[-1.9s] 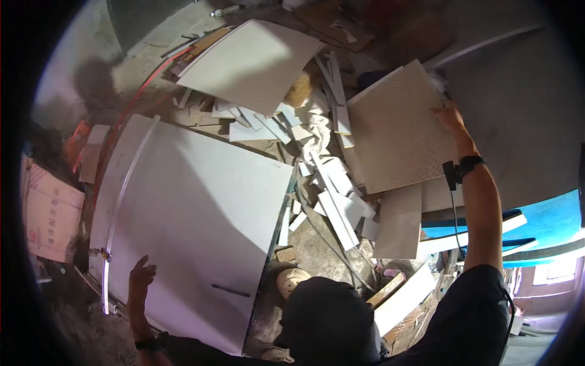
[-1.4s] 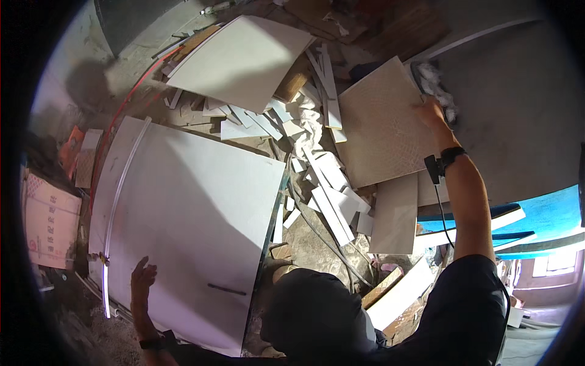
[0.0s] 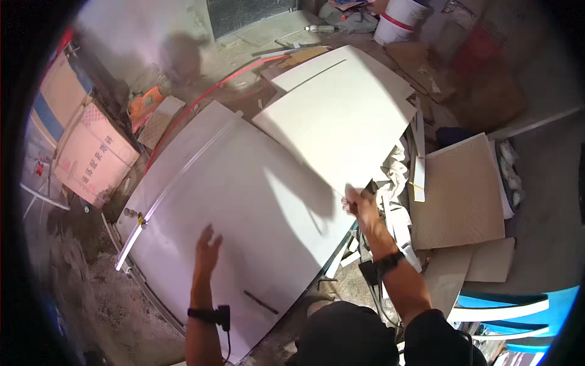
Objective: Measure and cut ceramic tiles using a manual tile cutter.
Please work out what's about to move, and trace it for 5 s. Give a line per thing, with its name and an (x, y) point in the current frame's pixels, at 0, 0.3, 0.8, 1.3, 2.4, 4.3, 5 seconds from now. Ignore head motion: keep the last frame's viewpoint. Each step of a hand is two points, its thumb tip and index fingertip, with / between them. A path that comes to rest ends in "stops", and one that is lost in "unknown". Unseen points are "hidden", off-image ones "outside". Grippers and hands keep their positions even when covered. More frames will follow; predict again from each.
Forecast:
large cream tile with patterned back: (336, 124) (340, 162) (330, 177) (214, 166) (228, 264) (220, 242) (218, 241)
left hand: (221, 238)/(211, 225) (265, 145)/(246, 133) (264, 166)/(252, 176) (160, 256)/(170, 246) (250, 313)/(244, 306) (285, 311)/(275, 306) (286, 312)/(274, 306)
right hand: (351, 187)/(348, 189) (355, 252)/(355, 247) (356, 282)/(357, 265) (364, 119)/(361, 125) (231, 177)/(237, 169) (265, 192)/(276, 199) (254, 195)/(271, 190)

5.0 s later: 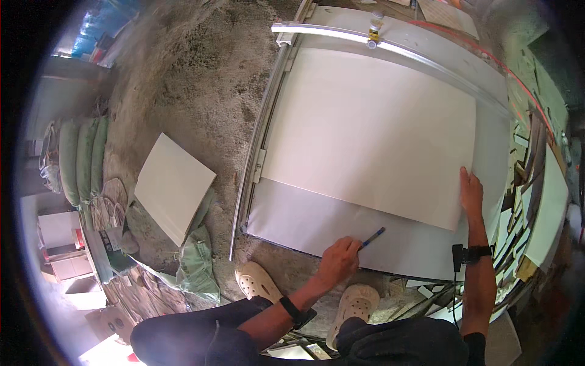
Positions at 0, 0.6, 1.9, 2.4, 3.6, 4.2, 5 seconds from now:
large cream tile with patterned back: (373, 133) (372, 133) (371, 130) (350, 128) stops
tile cutter's sliding metal bar with scoring head: (402, 51) (402, 51) (402, 51) (386, 44) (398, 68) (396, 67) (392, 71)
left hand: (356, 259)/(358, 245) (327, 179)/(325, 164) (292, 70)/(285, 47) (281, 62)/(270, 46) (290, 36)/(283, 36) (284, 40)/(285, 39) (289, 46)/(288, 45)
right hand: (463, 169)/(466, 181) (457, 170)/(465, 184) (456, 152)/(470, 154) (366, 42)/(387, 46) (360, 52)/(371, 63) stops

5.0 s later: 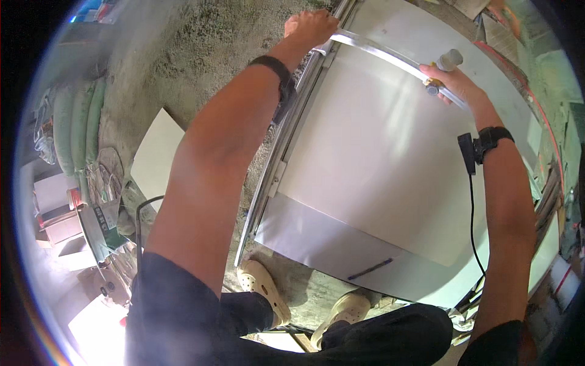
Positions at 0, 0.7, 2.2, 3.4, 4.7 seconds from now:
large cream tile with patterned back: (379, 156) (379, 156) (379, 156) (411, 162) (418, 180)
dark blue pen: (370, 269) (370, 269) (370, 269) (448, 245) (471, 258)
tile cutter's sliding metal bar with scoring head: (441, 90) (442, 89) (416, 279) (521, 204) (521, 204)
left hand: (327, 27)/(325, 25) (328, 29)/(326, 27) (254, 150)/(246, 134) (315, 145)/(301, 121) (291, 172)/(295, 168)
right hand: (421, 67)/(429, 80) (421, 68)/(431, 85) (385, 237)/(391, 210) (440, 254)/(447, 249) (464, 259)/(463, 258)

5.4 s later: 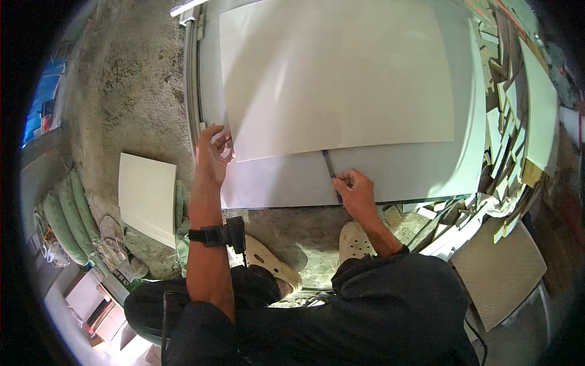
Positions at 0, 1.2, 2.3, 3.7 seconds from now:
large cream tile with patterned back: (338, 78) (333, 78) (336, 74) (365, 69)
left hand: (212, 126)/(221, 127) (214, 129)/(221, 129) (253, 127)/(232, 106) (233, 111)/(226, 101)
right hand: (336, 180)/(340, 180) (331, 177)/(333, 179) (438, 101)/(456, 97) (432, 97)/(452, 92)

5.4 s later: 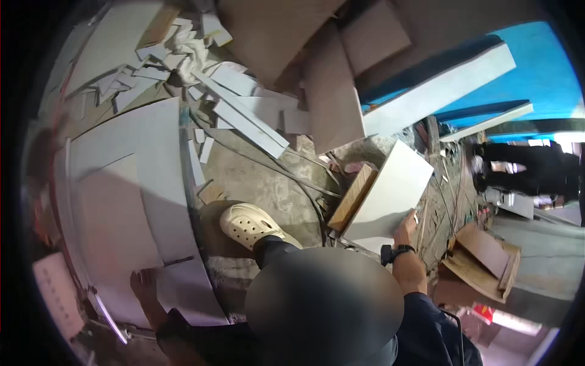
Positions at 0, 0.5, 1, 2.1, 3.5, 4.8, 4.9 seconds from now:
large cream tile with patterned back: (114, 224) (122, 215) (107, 212) hidden (248, 10) outside outside
narrow cream tile offcut: (391, 197) (395, 183) (395, 183) (395, 183) (395, 183) hidden hidden
left hand: (132, 270)/(137, 268) (133, 267)/(141, 264) (110, 245)/(111, 241) (169, 228)/(145, 217) (195, 255)/(170, 241) (200, 250)/(172, 239) (202, 251)/(173, 240)
right hand: (416, 208)/(406, 211) (405, 207)/(413, 206) (331, 198)/(332, 196) unknown

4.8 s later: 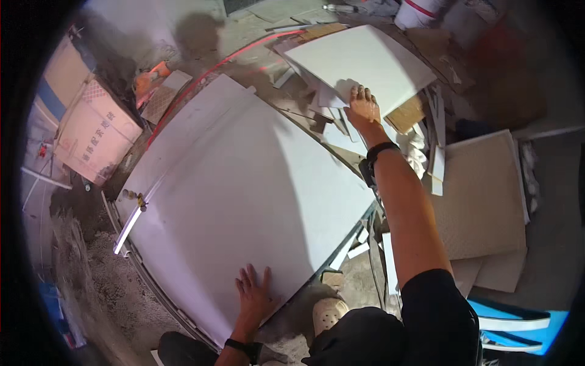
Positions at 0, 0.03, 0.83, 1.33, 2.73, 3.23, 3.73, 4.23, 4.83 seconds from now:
large cream tile: (364, 66) (363, 66) (359, 81) (357, 87) (241, 146) (203, 268) (207, 271) (217, 243) (208, 237)
left hand: (278, 296)/(265, 269) (279, 297)/(266, 270) (280, 297)/(267, 269) (270, 292)/(259, 266) (191, 223)/(210, 208) (234, 331)/(224, 308) (249, 314)/(243, 300) (253, 278)/(253, 269) (251, 281)/(256, 274)
right hand: (347, 108)/(354, 89) (347, 106)/(353, 89) (355, 137)/(355, 130) (398, 127)/(388, 128) (411, 145)/(401, 151) (241, 142)/(245, 133) (294, 194)/(293, 201) (290, 169)/(292, 177) (276, 164)/(283, 173)

